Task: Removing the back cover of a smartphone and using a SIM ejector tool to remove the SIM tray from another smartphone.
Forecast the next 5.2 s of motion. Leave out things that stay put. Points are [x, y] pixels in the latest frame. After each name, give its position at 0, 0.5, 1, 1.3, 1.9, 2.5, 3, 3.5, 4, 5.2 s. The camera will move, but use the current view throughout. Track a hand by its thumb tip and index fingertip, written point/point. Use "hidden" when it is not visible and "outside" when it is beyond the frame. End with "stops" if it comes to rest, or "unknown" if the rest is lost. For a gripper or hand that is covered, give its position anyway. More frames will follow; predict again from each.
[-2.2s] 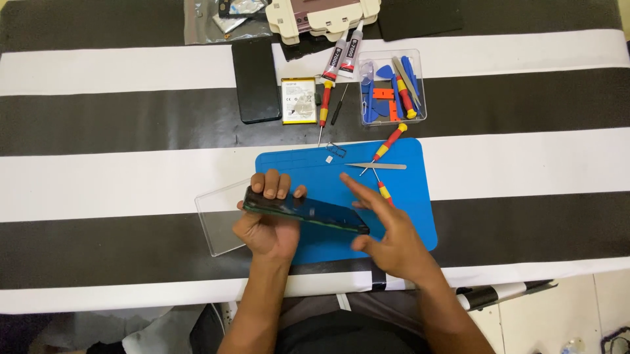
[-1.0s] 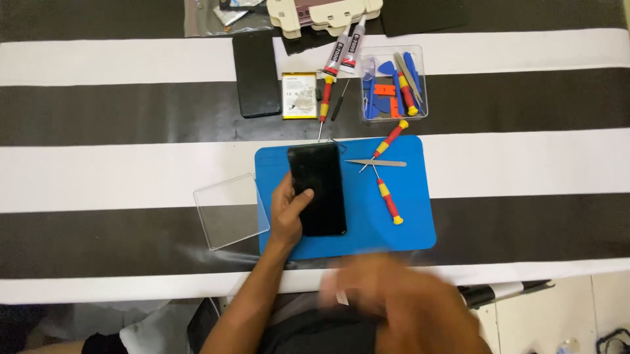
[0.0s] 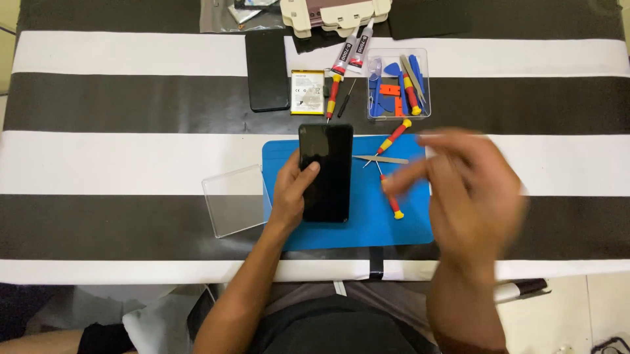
green-edged smartphone with cracked screen: [326, 173] [269, 111] [313, 140] [314, 139] [312, 142] [313, 145] [322, 155] stops
left hand: [313, 162]/[318, 142] [265, 103]/[262, 86] [313, 139]/[310, 112] [313, 138]/[310, 121] [314, 139]/[310, 119] [315, 134]/[311, 122] [325, 145]/[319, 134] [331, 147]/[323, 137] stops
right hand: [435, 156]/[412, 139] [369, 138]/[362, 138] [338, 159]/[343, 129] [340, 158]/[342, 129] [338, 163]/[342, 129] [336, 165]/[341, 131] [348, 150]/[340, 148] [351, 154]/[344, 159] [354, 153]/[345, 152] [349, 154]/[345, 157]

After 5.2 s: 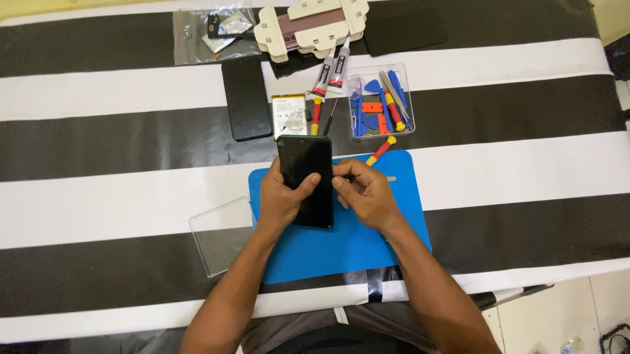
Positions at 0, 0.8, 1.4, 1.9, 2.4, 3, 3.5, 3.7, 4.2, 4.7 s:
green-edged smartphone with cracked screen: [307, 181] [316, 194] [318, 196] [320, 197] [318, 198] [316, 195] [282, 166] stops
left hand: [316, 171]/[304, 162] [325, 185]/[319, 169] [324, 185]/[321, 171] [326, 188]/[322, 174] [324, 186]/[322, 173] [323, 182]/[320, 171] [279, 149]/[275, 155] [281, 148]/[278, 154] [277, 148]/[275, 151] [284, 151]/[275, 152]
right hand: [335, 177]/[331, 181] [337, 186]/[342, 193] [340, 190]/[343, 192] [339, 192]/[343, 195] [338, 192]/[343, 196] [337, 188]/[341, 194] [326, 198]/[318, 201] [329, 201]/[320, 205] [326, 206]/[316, 208] [323, 211]/[320, 211]

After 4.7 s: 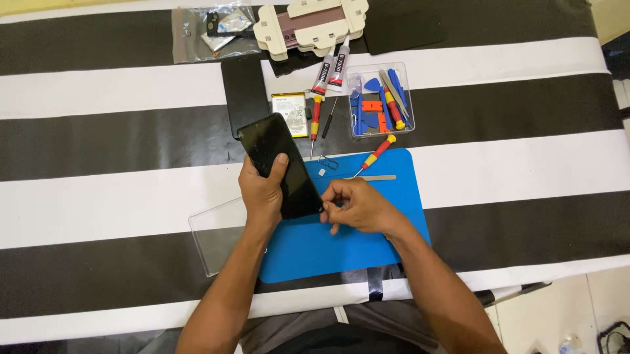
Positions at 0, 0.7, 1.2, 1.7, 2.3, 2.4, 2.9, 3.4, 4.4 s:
green-edged smartphone with cracked screen: [282, 166] [290, 175] [294, 177] [299, 181] [307, 187] [311, 188] [313, 196] [311, 192] [315, 202]
left hand: [283, 150]/[275, 151] [298, 162]/[287, 153] [305, 162]/[294, 154] [309, 170]/[298, 161] [318, 177]/[308, 163] [320, 178]/[312, 162] [321, 187]/[316, 172] [319, 182]/[312, 168] [319, 181]/[326, 178]
right hand: [323, 211]/[320, 211] [324, 214]/[321, 218] [327, 211]/[316, 209] [322, 205]/[321, 206] [333, 200]/[331, 211] [335, 191]/[330, 204] [346, 175]/[335, 181] [341, 177]/[328, 170] [339, 180]/[339, 186]

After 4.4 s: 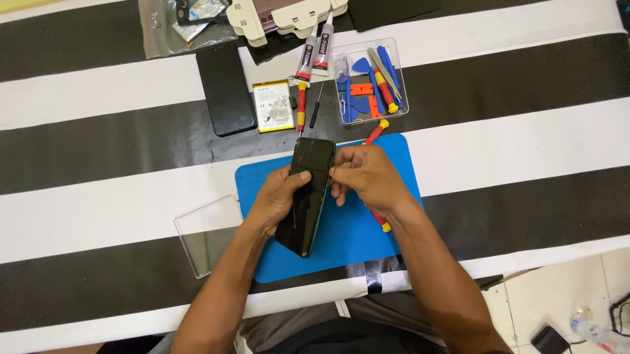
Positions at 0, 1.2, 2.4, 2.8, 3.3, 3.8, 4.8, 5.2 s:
green-edged smartphone with cracked screen: [306, 197] [314, 180] [312, 194] [295, 170] [296, 166] [294, 169] [308, 164] [310, 166]
left hand: [310, 173]/[318, 169] [330, 194]/[287, 136] [324, 203]/[308, 141] [303, 169]/[267, 132] [295, 168]/[274, 156] [294, 169]/[291, 159] [294, 157]/[299, 160] [300, 161]/[298, 152]
right hand: [327, 173]/[327, 180] [331, 173]/[327, 173] [325, 178]/[328, 178] [308, 185]/[316, 177] [312, 166]/[315, 161] [300, 165]/[304, 162] [326, 166]/[319, 148] [334, 160]/[324, 154]

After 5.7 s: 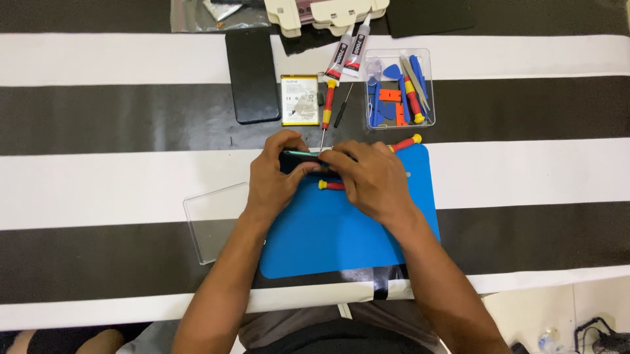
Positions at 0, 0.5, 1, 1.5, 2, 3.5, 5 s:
left hand: [318, 164]/[296, 134] [318, 164]/[298, 137] [317, 163]/[299, 136] [317, 163]/[299, 136] [318, 163]/[300, 136] [319, 163]/[301, 136] [299, 152]/[298, 121]
right hand: [334, 162]/[322, 156] [334, 162]/[315, 155] [340, 161]/[314, 152] [339, 159]/[317, 154] [341, 162]/[316, 152] [339, 158]/[315, 150] [335, 154]/[339, 127]

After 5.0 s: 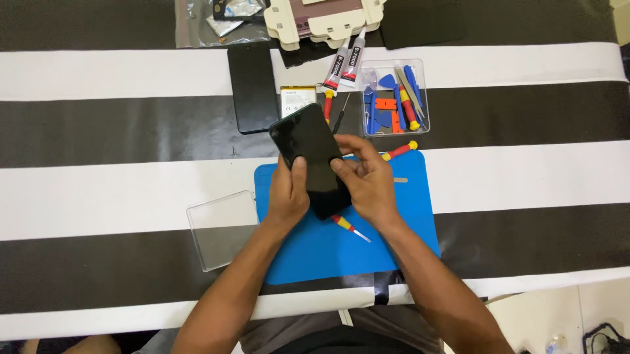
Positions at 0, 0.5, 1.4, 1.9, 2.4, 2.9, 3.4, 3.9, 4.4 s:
green-edged smartphone with cracked screen: [312, 160] [313, 161] [315, 135] [324, 146] [252, 154] [185, 117] [195, 124] [199, 127] [208, 130]
dark blue smartphone: [253, 88] [253, 88] [253, 88] [253, 88] [253, 88] [253, 88] [234, 83] [279, 94] [348, 126]
left hand: [299, 160]/[298, 130] [300, 160]/[309, 149] [301, 151]/[300, 150] [306, 167]/[307, 167] [225, 150]/[219, 149] [152, 110]/[156, 115] [163, 114]/[168, 119] [166, 116]/[171, 121] [182, 115]/[183, 121]
right hand: [334, 161]/[337, 135] [334, 160]/[336, 136] [338, 166]/[325, 154] [335, 168]/[327, 167] [298, 197]/[304, 161] [228, 115]/[277, 74] [231, 116]/[264, 79] [276, 133]/[304, 94] [337, 164]/[345, 121]

